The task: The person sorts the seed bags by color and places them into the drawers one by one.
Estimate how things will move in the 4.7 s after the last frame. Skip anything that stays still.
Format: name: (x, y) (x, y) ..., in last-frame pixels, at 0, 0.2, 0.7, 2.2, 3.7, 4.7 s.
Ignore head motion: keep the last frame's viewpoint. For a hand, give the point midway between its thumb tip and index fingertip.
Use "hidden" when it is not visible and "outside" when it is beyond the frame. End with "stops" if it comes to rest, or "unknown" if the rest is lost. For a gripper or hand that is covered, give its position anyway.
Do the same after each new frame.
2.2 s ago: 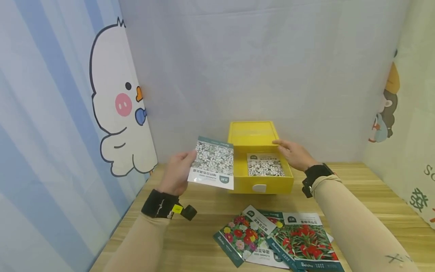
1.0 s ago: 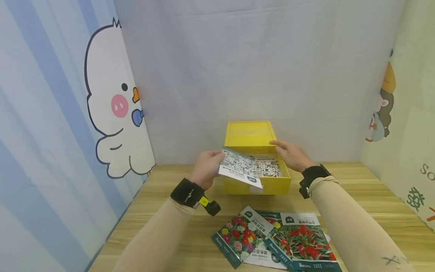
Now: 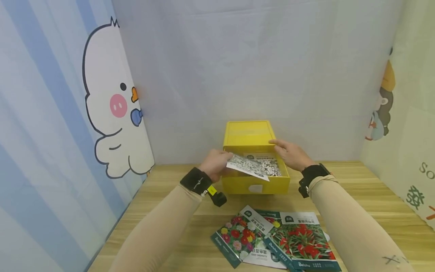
white-flower seed packet: (247, 166) (248, 165) (248, 164) (254, 163) (263, 164) (255, 160)
left hand: (230, 154) (230, 154) (233, 158) (236, 166) (243, 167) (235, 144)

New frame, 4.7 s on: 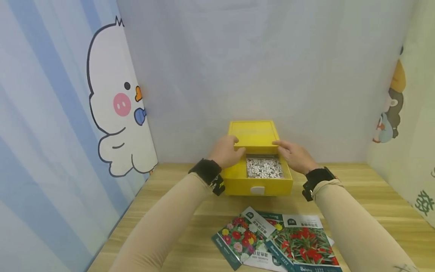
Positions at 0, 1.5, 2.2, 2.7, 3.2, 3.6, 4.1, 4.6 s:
yellow top drawer with white tab: (258, 178) (258, 178) (256, 177) (255, 174) (255, 169) (255, 166) (255, 161) (255, 158)
right hand: (270, 145) (259, 179) (260, 177) (259, 172) (259, 166) (261, 157) (262, 148) (261, 148)

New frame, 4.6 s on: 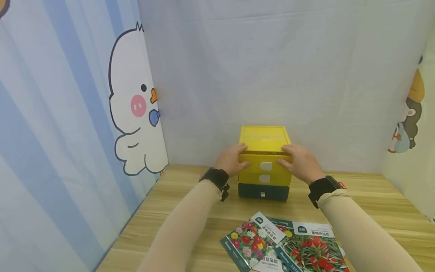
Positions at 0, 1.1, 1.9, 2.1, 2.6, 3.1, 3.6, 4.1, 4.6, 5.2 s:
left hand: (245, 153) (244, 152) (244, 153) (244, 153) (259, 153) stops
right hand: (273, 154) (274, 155) (274, 154) (275, 153) (266, 175) (258, 175) (257, 175) (257, 176) (257, 180) (257, 186)

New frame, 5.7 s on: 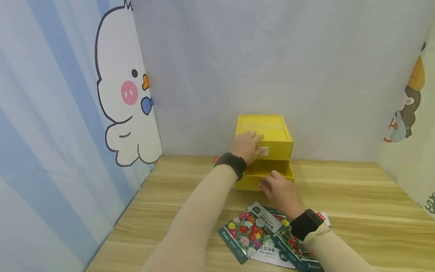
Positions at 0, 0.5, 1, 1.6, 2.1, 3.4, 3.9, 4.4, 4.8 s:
yellow middle drawer with white tab: (264, 175) (263, 180) (263, 183) stops
multicolored-flower seed packet: (249, 232) (249, 232) (249, 232) (249, 232) (248, 233) (242, 234) (242, 234) (240, 236) (241, 238)
right hand: (256, 183) (256, 190) (254, 197) (257, 219) (263, 221) (264, 225) (258, 227) (261, 225) (260, 224)

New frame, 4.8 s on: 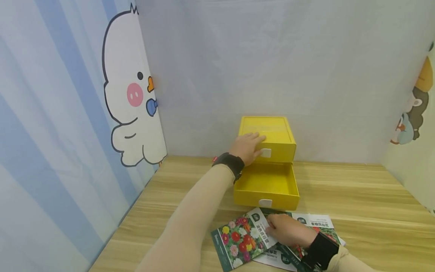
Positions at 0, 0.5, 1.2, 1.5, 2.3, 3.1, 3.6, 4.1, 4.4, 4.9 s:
multicolored-flower seed packet: (243, 240) (249, 245) (262, 232) (271, 216) (290, 174) (291, 177) (285, 180) (279, 181) (273, 182) (266, 182)
right hand: (263, 226) (263, 222) (278, 207) (291, 193) (311, 169) (309, 171) (300, 175) (296, 177) (289, 179) (283, 182)

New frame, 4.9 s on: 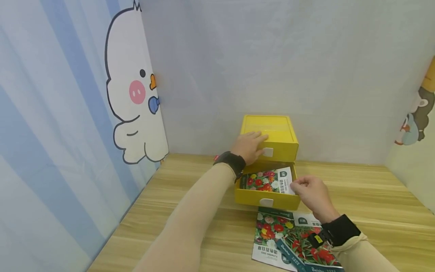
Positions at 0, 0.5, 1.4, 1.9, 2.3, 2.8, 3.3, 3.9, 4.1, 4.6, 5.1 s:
multicolored-flower seed packet: (273, 236) (273, 236) (273, 236) (273, 236) (273, 236) (273, 238) (270, 238) (259, 241) (255, 241) (247, 242) (243, 242)
right hand: (285, 181) (284, 183) (283, 182) (274, 193) (264, 208) (262, 228) (258, 234) (247, 240) (245, 242) (241, 247) (238, 240)

